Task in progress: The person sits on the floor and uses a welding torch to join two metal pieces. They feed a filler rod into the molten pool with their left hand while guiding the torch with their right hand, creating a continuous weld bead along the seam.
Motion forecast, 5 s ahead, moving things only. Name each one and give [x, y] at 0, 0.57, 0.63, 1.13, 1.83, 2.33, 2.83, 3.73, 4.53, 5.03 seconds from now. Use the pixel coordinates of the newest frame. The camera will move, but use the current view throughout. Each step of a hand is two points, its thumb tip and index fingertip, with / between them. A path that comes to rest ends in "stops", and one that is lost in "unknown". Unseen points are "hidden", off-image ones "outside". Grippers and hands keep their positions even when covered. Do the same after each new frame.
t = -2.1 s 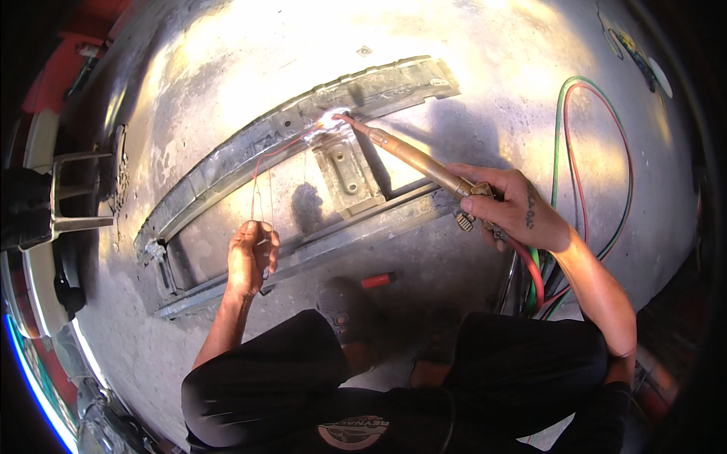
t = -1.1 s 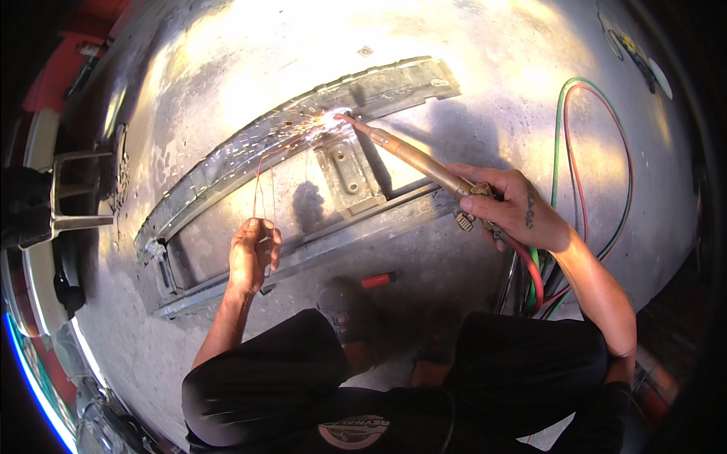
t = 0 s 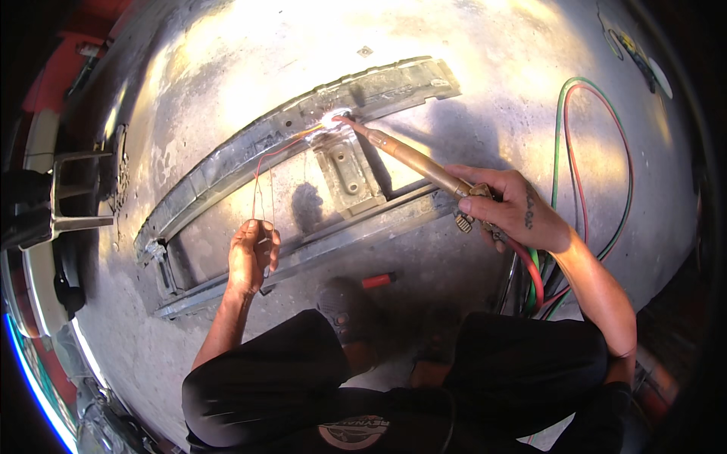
brass welding torch: [424, 166] [424, 162] [424, 162] [424, 163] [424, 162] [424, 160] [424, 161] [423, 161] [419, 152] [420, 151]
thin bent filler rod: [260, 160] [260, 157] [260, 157] [260, 157] [261, 156] [262, 156] [263, 155] [263, 155] [245, 190] [292, 240]
left hand: [252, 219]/[268, 228] [253, 215]/[268, 224] [253, 215]/[268, 224] [252, 215]/[268, 224] [253, 214]/[268, 224] [254, 214]/[270, 223] [253, 214]/[270, 223] [254, 211]/[271, 221] [253, 257]/[271, 257] [283, 298]/[299, 295]

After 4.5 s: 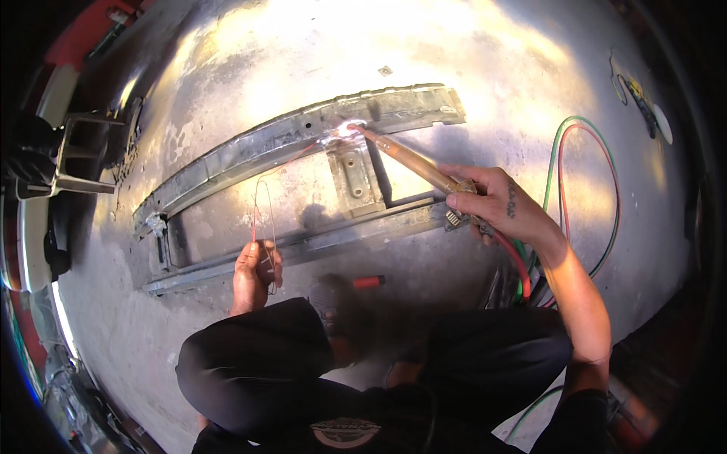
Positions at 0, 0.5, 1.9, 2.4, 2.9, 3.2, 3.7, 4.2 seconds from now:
brass welding torch: [423, 169] [424, 168] [406, 182] stops
thin bent filler rod: [259, 182] [293, 237] [282, 154] stops
left hand: [256, 245]/[273, 248] [277, 289]/[291, 289] [270, 209]/[285, 206] stops
right hand: [450, 200]/[440, 173] [452, 197]/[441, 172] [423, 209]/[422, 184] stops

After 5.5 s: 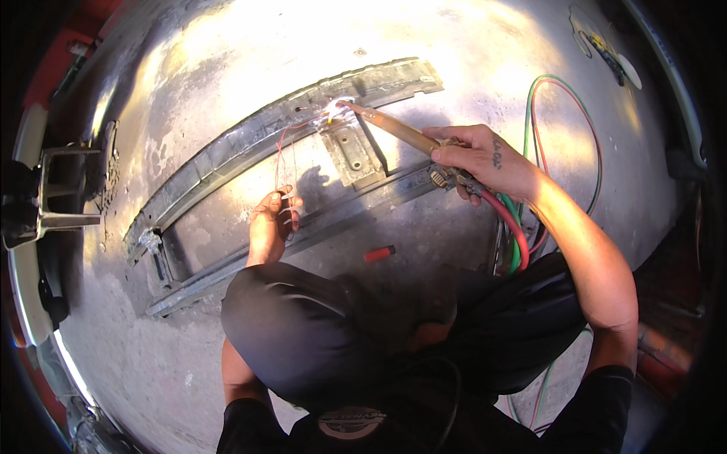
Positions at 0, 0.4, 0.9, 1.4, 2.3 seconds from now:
right hand: [438, 158]/[421, 139] [434, 154]/[424, 136] [434, 156]/[423, 142] [434, 155]/[431, 156] [432, 155]/[424, 138]

